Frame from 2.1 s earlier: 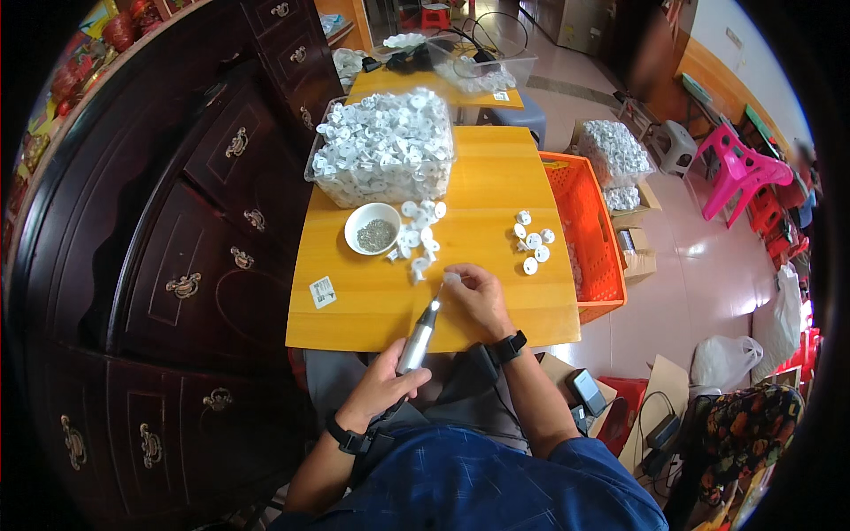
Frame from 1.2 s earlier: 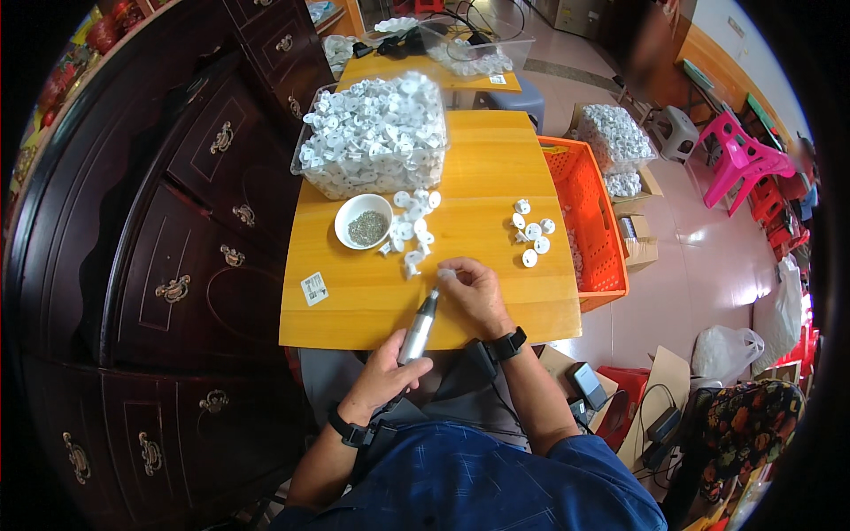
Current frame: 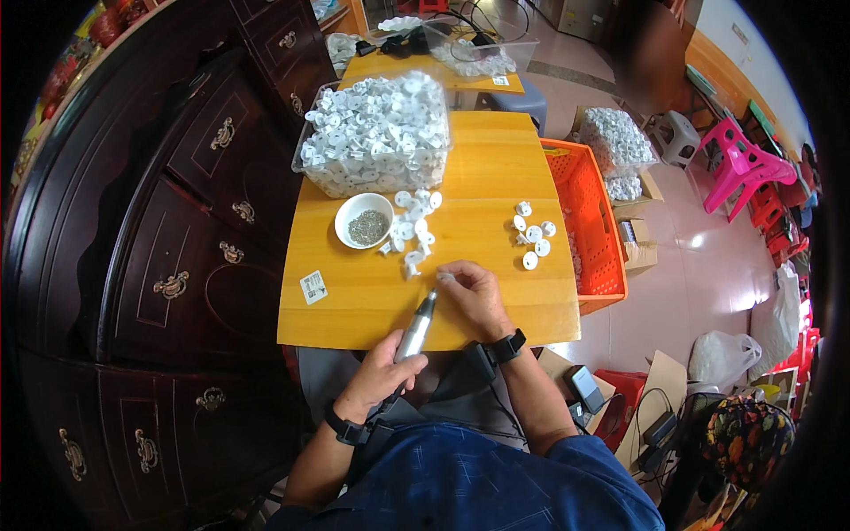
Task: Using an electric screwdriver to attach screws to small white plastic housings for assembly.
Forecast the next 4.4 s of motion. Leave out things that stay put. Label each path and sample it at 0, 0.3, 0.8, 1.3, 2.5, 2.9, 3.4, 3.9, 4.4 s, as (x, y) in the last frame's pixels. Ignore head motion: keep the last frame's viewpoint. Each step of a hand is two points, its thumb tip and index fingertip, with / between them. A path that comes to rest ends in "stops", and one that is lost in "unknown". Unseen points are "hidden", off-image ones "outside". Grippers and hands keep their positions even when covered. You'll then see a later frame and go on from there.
silver electric screwdriver: (416, 331) (415, 329) (419, 337) (394, 363) (362, 376) (365, 376) (371, 374) stops
white plastic housing: (445, 277) (445, 277) (454, 274) (554, 276) (544, 261) stops
left hand: (426, 359)/(424, 344) (424, 357)/(425, 342) (424, 365)/(425, 354) (402, 393)/(402, 371) (373, 406)/(371, 381) (377, 404)/(373, 382) (384, 404)/(380, 382) stops
right hand: (442, 281)/(440, 272) (440, 280)/(438, 270) (449, 275)/(445, 265) (550, 273)/(555, 269) (363, 230)/(368, 229) (365, 225)/(370, 223) (405, 256)/(405, 252) (404, 291)/(402, 289) (396, 298)/(393, 295)

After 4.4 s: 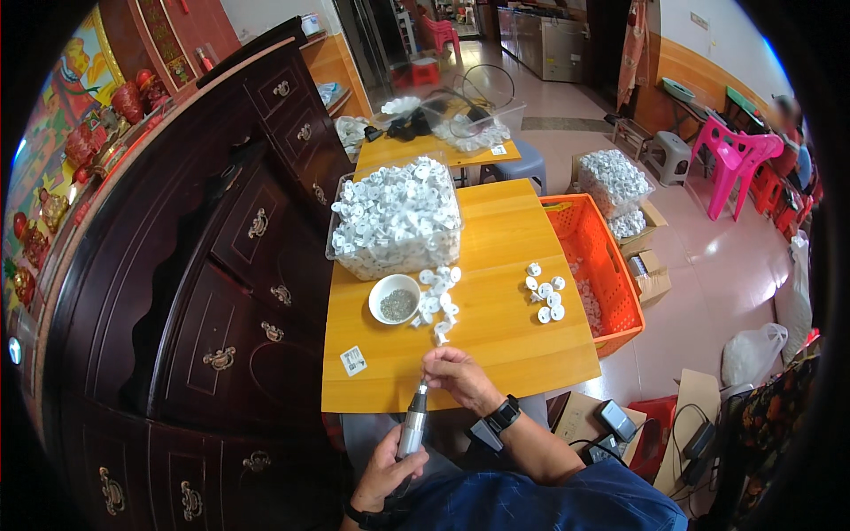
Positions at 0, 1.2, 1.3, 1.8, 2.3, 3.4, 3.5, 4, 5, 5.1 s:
silver electric screwdriver: (413, 427) (409, 423) (407, 423) (413, 422) (422, 414) (446, 402) (448, 400) (447, 400) stops
white plastic housing: (441, 339) (441, 339) (438, 333) (443, 340) (467, 335) (470, 346) (470, 345) (469, 345) (479, 337) (481, 333)
left hand: (428, 453)/(422, 437) (427, 446)/(418, 430) (425, 446)/(417, 430) (429, 443)/(421, 425) (438, 437)/(430, 419) (461, 425)/(453, 403) (462, 423)/(453, 401) (462, 422)/(454, 402) stops
right hand: (428, 362)/(426, 360) (440, 347)/(439, 335) (445, 340)/(450, 331) (443, 339)/(445, 327) (464, 334)/(463, 323) (464, 346)/(463, 343) (464, 344)/(462, 341) (464, 346)/(463, 342) (481, 338)/(476, 329) (483, 332)/(478, 322)

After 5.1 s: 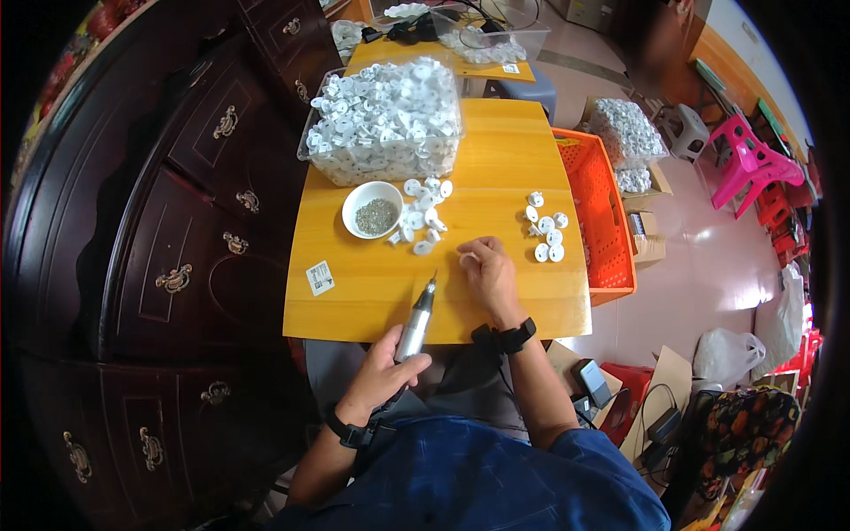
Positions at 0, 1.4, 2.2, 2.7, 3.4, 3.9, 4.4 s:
silver electric screwdriver: (416, 328) (409, 341) stops
left hand: (429, 358)/(423, 337) (423, 370)/(419, 342) (422, 370)/(417, 342) (418, 373)/(413, 352) (417, 369)/(415, 352) stops
right hand: (469, 257)/(465, 246) (444, 271)/(441, 268) (443, 271)/(439, 273) (443, 279)/(440, 282) (437, 266)/(434, 266) stops

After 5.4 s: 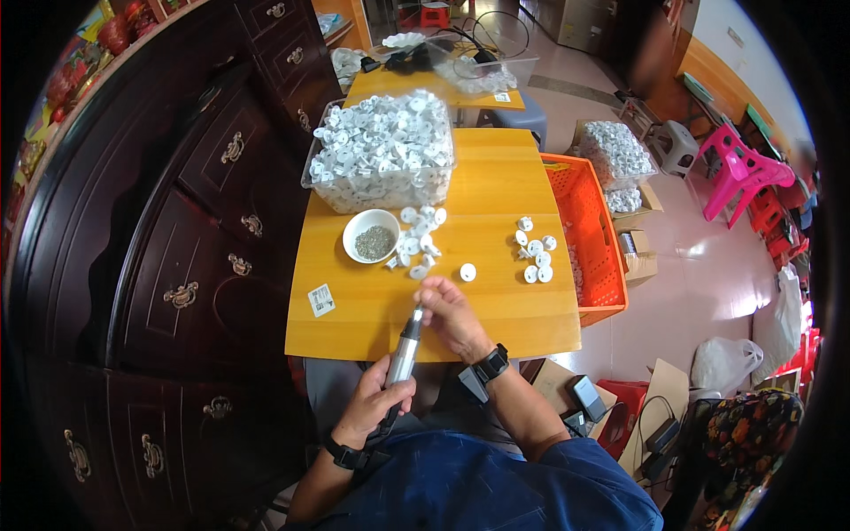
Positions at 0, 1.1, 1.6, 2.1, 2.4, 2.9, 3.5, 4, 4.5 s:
silver electric screwdriver: (404, 357) (406, 358) (404, 356) (416, 351) (431, 340) (438, 335) stops
left hand: (412, 384)/(412, 371) (415, 384)/(413, 372) (415, 383)/(414, 366) (429, 378)/(427, 359) (446, 365)/(440, 348) (451, 359)/(446, 343) stops
right hand: (426, 292)/(425, 283) (428, 293)/(425, 284) (470, 272)/(474, 257) (459, 279)/(461, 276) (463, 276)/(462, 274) (460, 279)/(461, 273) stops

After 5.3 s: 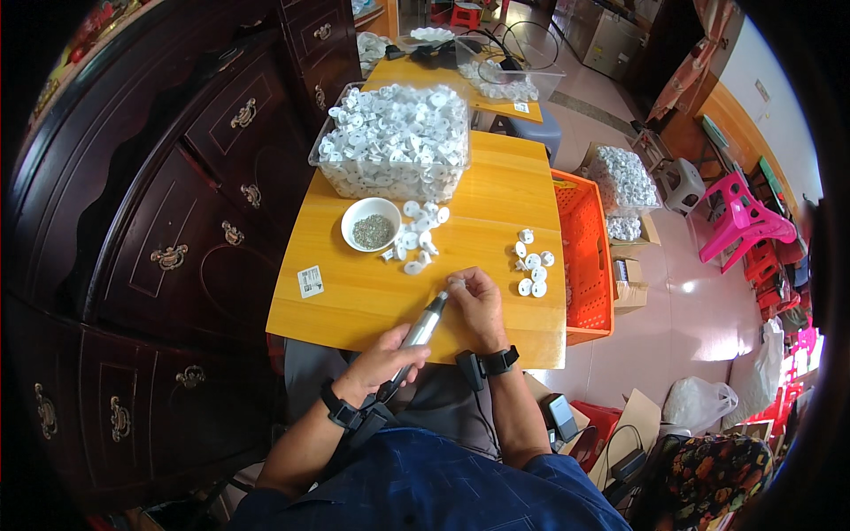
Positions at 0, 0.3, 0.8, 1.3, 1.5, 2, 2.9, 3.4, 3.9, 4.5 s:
silver electric screwdriver: (421, 332) (415, 345) (361, 365) (351, 370) (352, 369) (358, 369) (383, 363) (377, 365) (373, 360) (353, 360)
white plastic housing: (456, 284) (462, 280) (514, 272) stops
left hand: (429, 350)/(428, 345) (414, 361)/(418, 358) (364, 390)/(367, 377) (360, 395)/(361, 381) (360, 394)/(361, 380) (367, 395)/(369, 379) (390, 391)/(391, 366) (388, 394)/(385, 363) (388, 388)/(383, 358) (365, 384)/(365, 356)
right hand: (453, 282)/(451, 278) (459, 279)/(460, 278) (436, 232)/(434, 225) (379, 228)/(383, 226) (376, 228)/(380, 225) (417, 250)/(426, 251) (420, 298)/(417, 291) (414, 301)/(411, 295) (414, 289)/(408, 275) (395, 265)/(401, 259)

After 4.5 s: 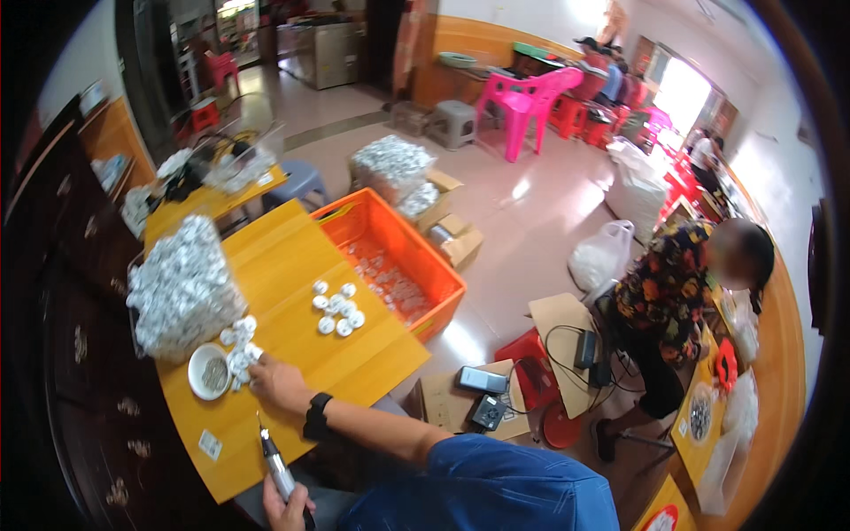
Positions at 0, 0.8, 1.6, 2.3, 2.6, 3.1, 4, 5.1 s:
silver electric screwdriver: (280, 474) (273, 453) (276, 447) (266, 453) (285, 446) (293, 436) (295, 436) (291, 429)
white plastic housing: (268, 374) (272, 374) (275, 372) (275, 376) (285, 365) (282, 371) stops
left hand: (303, 485)/(287, 465) (296, 471)/(285, 456) (299, 467)/(287, 448) (289, 473)/(275, 450) (311, 461)/(292, 440) (318, 450)/(301, 435) (319, 447)/(301, 432) (310, 441)/(304, 431)
right hand: (259, 381)/(259, 372) (272, 379)/(263, 369) (274, 376)/(269, 370) (274, 379)/(270, 374) (285, 369)/(280, 362) (282, 374)/(278, 368) stops

